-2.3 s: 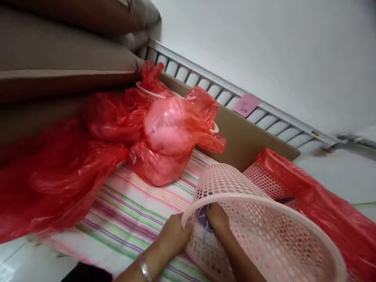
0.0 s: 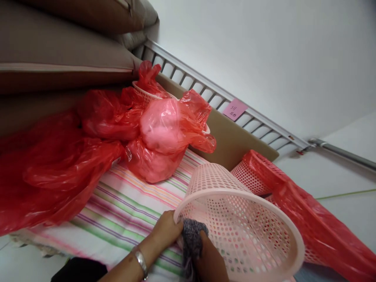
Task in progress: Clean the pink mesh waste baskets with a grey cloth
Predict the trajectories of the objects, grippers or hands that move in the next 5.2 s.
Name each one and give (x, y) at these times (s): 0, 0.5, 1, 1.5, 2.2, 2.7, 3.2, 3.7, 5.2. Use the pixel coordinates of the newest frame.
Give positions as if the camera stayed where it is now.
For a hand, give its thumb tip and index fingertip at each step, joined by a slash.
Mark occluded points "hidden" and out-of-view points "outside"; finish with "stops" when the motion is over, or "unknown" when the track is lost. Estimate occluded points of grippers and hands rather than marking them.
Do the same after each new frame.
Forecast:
grey cloth: (192, 243) (196, 211) (194, 218) (192, 227) (194, 213) stops
right hand: (195, 244)/(194, 228) (198, 200)/(200, 196) unknown

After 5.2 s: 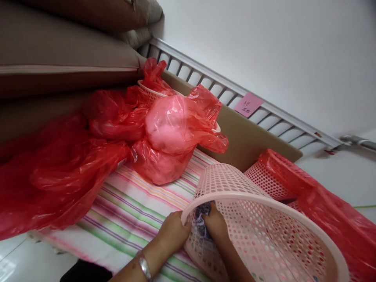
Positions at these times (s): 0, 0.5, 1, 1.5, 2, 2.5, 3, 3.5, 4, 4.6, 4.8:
pink mesh waste basket: (253, 226) (253, 226) (252, 227) (252, 226) (249, 223) (248, 223) (247, 223) (248, 225) (246, 225) (247, 221) (249, 222)
grey cloth: (201, 219) (202, 216) (199, 224) (197, 215) (199, 208) (192, 225) (199, 202) (200, 211) (193, 219) (201, 203) (202, 206)
left hand: (189, 222)/(193, 224) (189, 222)/(193, 224) (191, 221)/(194, 225) (189, 215)/(191, 220) (186, 219)/(189, 219) unknown
right hand: (205, 213)/(206, 203) (204, 206)/(206, 198) (202, 222)/(204, 210) (201, 209)/(204, 200) (202, 196)/(206, 193) (193, 226)/(195, 216) (201, 197)/(204, 194) (201, 205)/(205, 200) (194, 219)/(197, 212) (204, 196)/(209, 195) (205, 199)/(209, 197)

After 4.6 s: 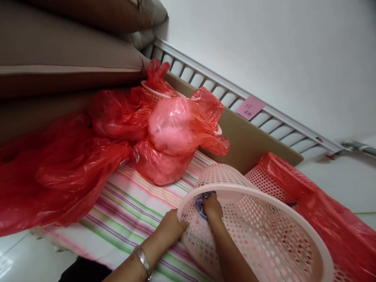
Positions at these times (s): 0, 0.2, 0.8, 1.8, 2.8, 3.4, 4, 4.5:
grey cloth: (201, 204) (202, 208) (196, 222) (199, 210) (197, 216) (198, 209) (202, 204) (203, 203)
left hand: (185, 223)/(190, 221) (185, 224)/(191, 223) (185, 220)/(190, 219) (185, 214)/(188, 214) (188, 215)/(191, 217) (184, 210)/(187, 210) (184, 209)/(187, 210) (187, 220)/(189, 229)
right hand: (204, 197)/(209, 197) (205, 201)/(209, 198) (200, 224)/(203, 212) (202, 204)/(204, 199) (201, 213)/(204, 205) (200, 207)/(203, 202) (204, 202)/(207, 200) (207, 199)/(209, 195)

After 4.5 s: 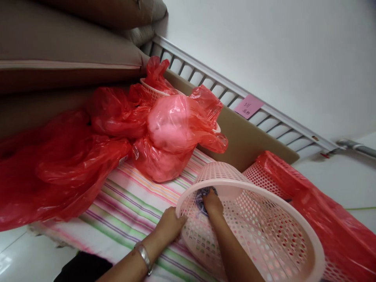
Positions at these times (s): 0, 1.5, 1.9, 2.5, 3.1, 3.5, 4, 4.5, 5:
grey cloth: (201, 200) (197, 210) (191, 228) (201, 200) (192, 242) (198, 204) (201, 201) (192, 241) (198, 205)
right hand: (205, 195)/(207, 192) (199, 209)/(202, 202) (194, 228)/(196, 217) (205, 192)/(208, 190) (196, 243)/(196, 227) (200, 200)/(203, 196) (203, 192)/(207, 189) (194, 237)/(196, 224) (200, 198)/(204, 194)

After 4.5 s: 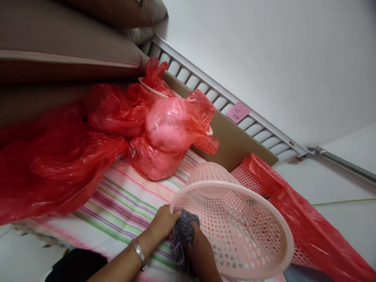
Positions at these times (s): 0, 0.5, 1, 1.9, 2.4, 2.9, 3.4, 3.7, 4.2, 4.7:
pink mesh waste basket: (229, 220) (230, 215) (233, 217) (227, 214) (228, 211) (224, 215) (227, 213) (227, 212) (228, 218) (228, 215)
grey cloth: (183, 235) (190, 202) (195, 205) (185, 211) (190, 196) (181, 224) (188, 199) (191, 197) (185, 222) (189, 207)
left hand: (179, 211)/(181, 219) (182, 203)/(182, 209) (184, 222)/(184, 226) (179, 200)/(180, 206) (178, 201)/(180, 204) (176, 200)/(178, 202) (176, 199)/(178, 201) (178, 206)/(179, 208) (178, 208)/(179, 212) (178, 202)/(178, 207)
right hand: (186, 231)/(188, 220) (192, 195)/(196, 192) (197, 190)/(198, 189) (185, 204)/(189, 199) (191, 186)/(196, 185) (184, 225)/(185, 213) (190, 194)/(193, 191) (192, 186)/(197, 185) (187, 223)/(189, 214) (189, 201)/(193, 197)

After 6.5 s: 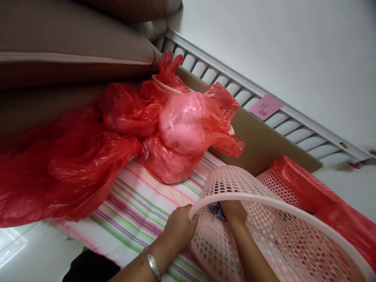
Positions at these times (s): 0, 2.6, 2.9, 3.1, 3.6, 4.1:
pink mesh waste basket: (262, 229) (276, 254) (278, 265) (274, 267) (238, 250) (222, 245)
grey cloth: (216, 210) hidden (244, 239) (224, 245) (215, 244) (202, 247)
left hand: (196, 214)/(199, 217) (202, 219)/(206, 223) (204, 223)/(208, 226) (204, 226)/(206, 227) (197, 245)/(189, 239) outside/(164, 241)

